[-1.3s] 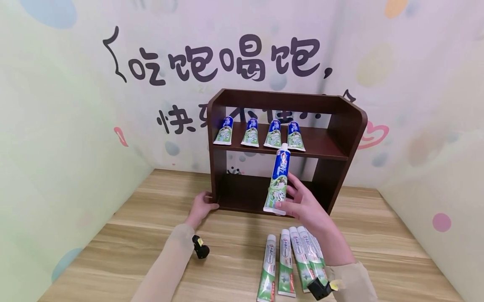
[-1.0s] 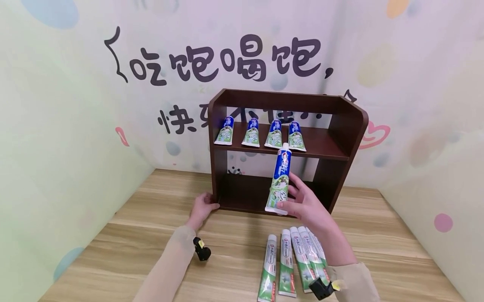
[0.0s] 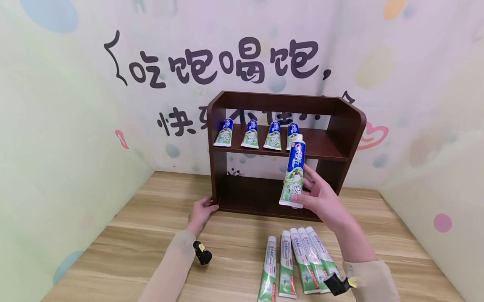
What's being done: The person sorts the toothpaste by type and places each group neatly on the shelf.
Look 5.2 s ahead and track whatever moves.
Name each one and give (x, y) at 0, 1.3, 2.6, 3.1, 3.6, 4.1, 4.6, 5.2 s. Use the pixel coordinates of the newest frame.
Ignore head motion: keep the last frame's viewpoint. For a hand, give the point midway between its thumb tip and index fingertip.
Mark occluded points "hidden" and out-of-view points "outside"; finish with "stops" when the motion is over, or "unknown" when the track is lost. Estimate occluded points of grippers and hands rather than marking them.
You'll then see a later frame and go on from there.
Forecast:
blue and green toothpaste tube: (294, 172) (322, 150) (323, 148) (323, 147) (325, 146) (325, 144) stops
right hand: (296, 178) (321, 158) (327, 154) (327, 151) (327, 151) stops

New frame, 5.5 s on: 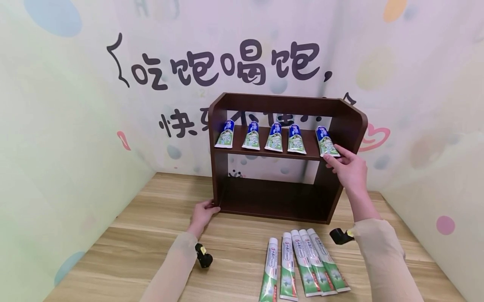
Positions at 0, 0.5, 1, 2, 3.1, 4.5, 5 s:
right hand: (329, 148) (329, 148) (330, 148) (326, 183) (323, 223) (319, 249) (319, 249)

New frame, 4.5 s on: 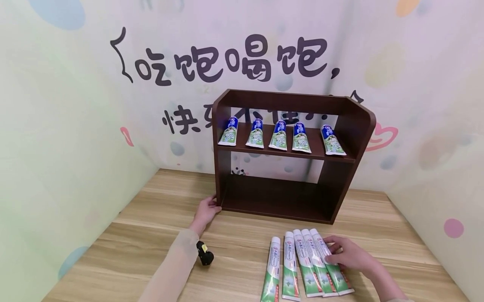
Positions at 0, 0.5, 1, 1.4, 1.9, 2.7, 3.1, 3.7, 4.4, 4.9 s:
white and green toothpaste tube: (330, 260) (330, 260) (330, 261) (330, 260) (331, 261) (329, 258) (315, 239) (291, 216) (276, 199) (262, 191)
right hand: (322, 250) (322, 250) (321, 251) (321, 250) (323, 252) (326, 250) (317, 236) (294, 214) (278, 196) (264, 191)

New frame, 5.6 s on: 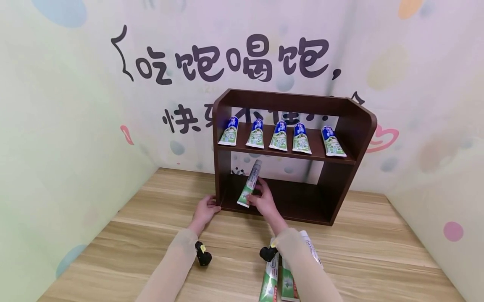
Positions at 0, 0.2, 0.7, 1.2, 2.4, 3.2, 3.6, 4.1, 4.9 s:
white and green toothpaste tube: (250, 184) (247, 184) (241, 185) (239, 188) (232, 191) stops
right hand: (251, 187) (248, 185) (243, 188) (241, 192) (233, 198) stops

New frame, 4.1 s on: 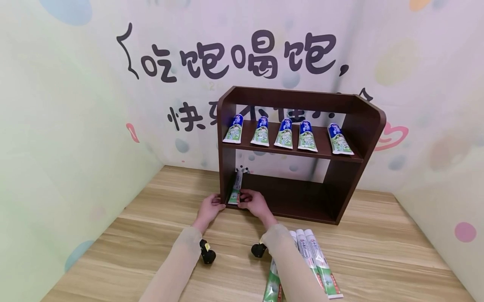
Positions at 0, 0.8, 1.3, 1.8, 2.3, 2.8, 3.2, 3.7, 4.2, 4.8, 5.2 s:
right hand: (238, 197) (238, 197) (238, 197) (248, 197) (266, 199) (291, 205) (303, 211) (307, 221) (313, 230) (315, 239) (315, 246)

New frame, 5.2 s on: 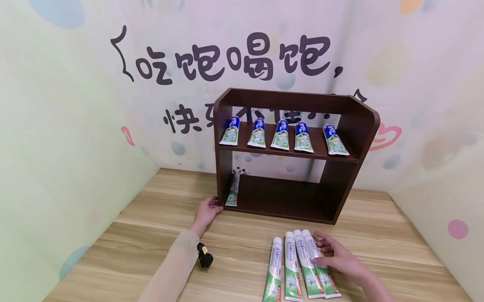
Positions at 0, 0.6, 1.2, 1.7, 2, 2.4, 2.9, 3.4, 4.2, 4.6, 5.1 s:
white and green toothpaste tube: (319, 263) (318, 263) (320, 259) (320, 259) (317, 255) (313, 247) (298, 228) (282, 209) (269, 192) (263, 187) (254, 184)
right hand: (313, 246) (309, 248) (310, 246) (312, 246) (312, 244) (309, 236) (295, 219) (282, 201) (272, 188) (265, 185) (255, 181)

